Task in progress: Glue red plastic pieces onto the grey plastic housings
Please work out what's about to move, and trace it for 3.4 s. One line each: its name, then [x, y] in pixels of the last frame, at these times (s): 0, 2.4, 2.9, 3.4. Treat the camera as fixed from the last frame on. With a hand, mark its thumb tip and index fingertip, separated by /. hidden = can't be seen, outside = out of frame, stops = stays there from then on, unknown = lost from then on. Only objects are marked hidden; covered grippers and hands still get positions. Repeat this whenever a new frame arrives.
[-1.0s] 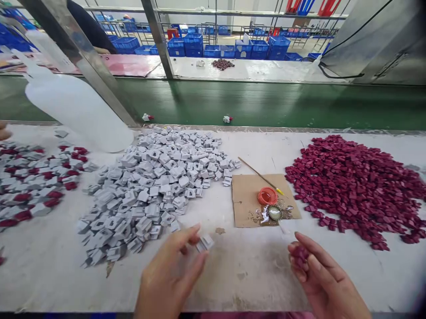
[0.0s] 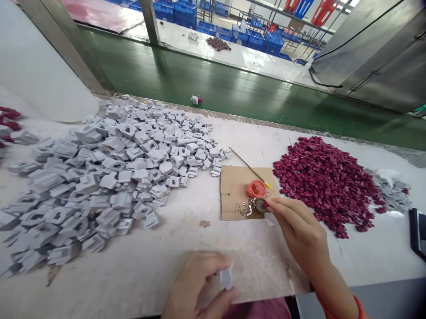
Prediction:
grey plastic housing: [226, 277] [219, 104] stops
red plastic piece: [266, 205] [225, 105] stops
red plastic piece: hidden hidden [274, 211] [264, 204]
left hand: [228, 288]/[228, 267] [179, 180]/[170, 181] [178, 259]/[189, 249] unknown

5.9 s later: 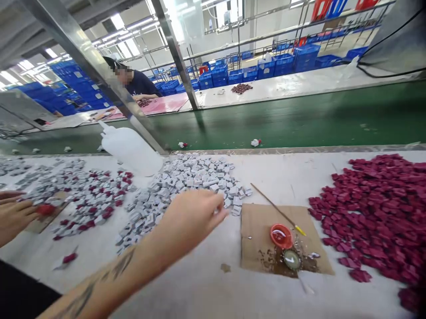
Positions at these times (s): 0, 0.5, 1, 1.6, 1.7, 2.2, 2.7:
grey plastic housing: [217, 211] [197, 261] [218, 302] outside [230, 314] outside outside
red plastic piece: [349, 292] [318, 285] [288, 261] [291, 307] [294, 312] outside outside
left hand: [226, 206]/[219, 211] [174, 276]/[196, 252] [216, 313]/[221, 294] outside outside outside outside

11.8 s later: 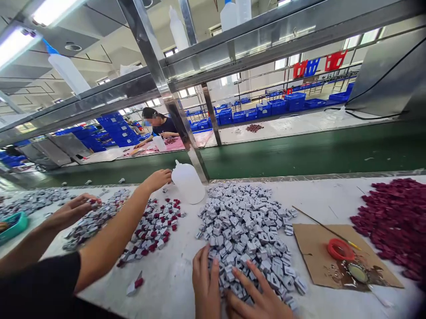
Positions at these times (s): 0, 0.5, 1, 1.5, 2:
left hand: [210, 257]/[208, 243] [218, 270]/[216, 253] outside/[310, 308] [316, 302]/[323, 285] outside/[330, 309]
right hand: [230, 306]/[228, 304] [250, 317]/[238, 308] outside outside outside

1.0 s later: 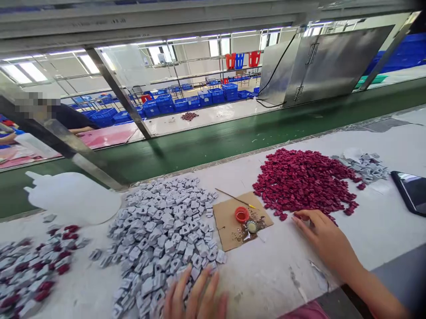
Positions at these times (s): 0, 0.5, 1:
left hand: [215, 289]/[216, 277] [222, 267]/[227, 251] [220, 285]/[226, 271]
right hand: [296, 219]/[298, 215] [307, 224]/[299, 210] [310, 230]/[302, 218]

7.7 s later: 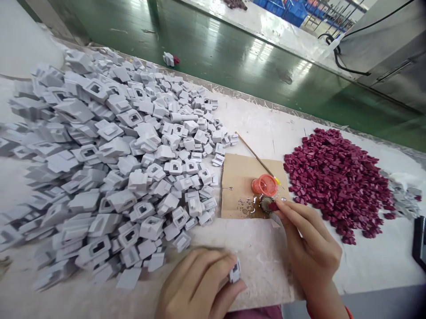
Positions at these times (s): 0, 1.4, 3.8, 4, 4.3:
grey plastic housing: [234, 270] [247, 105] [187, 56] stops
red plastic piece: [274, 206] [263, 101] [196, 59] stops
red plastic piece: hidden [303, 202] [279, 205] [276, 206] [272, 205]
left hand: [235, 274]/[234, 263] [290, 102]/[279, 106] unknown
right hand: [282, 214]/[278, 204] [312, 210]/[305, 201] [290, 214]/[282, 205] [285, 213]/[276, 205] [283, 213]/[274, 206]

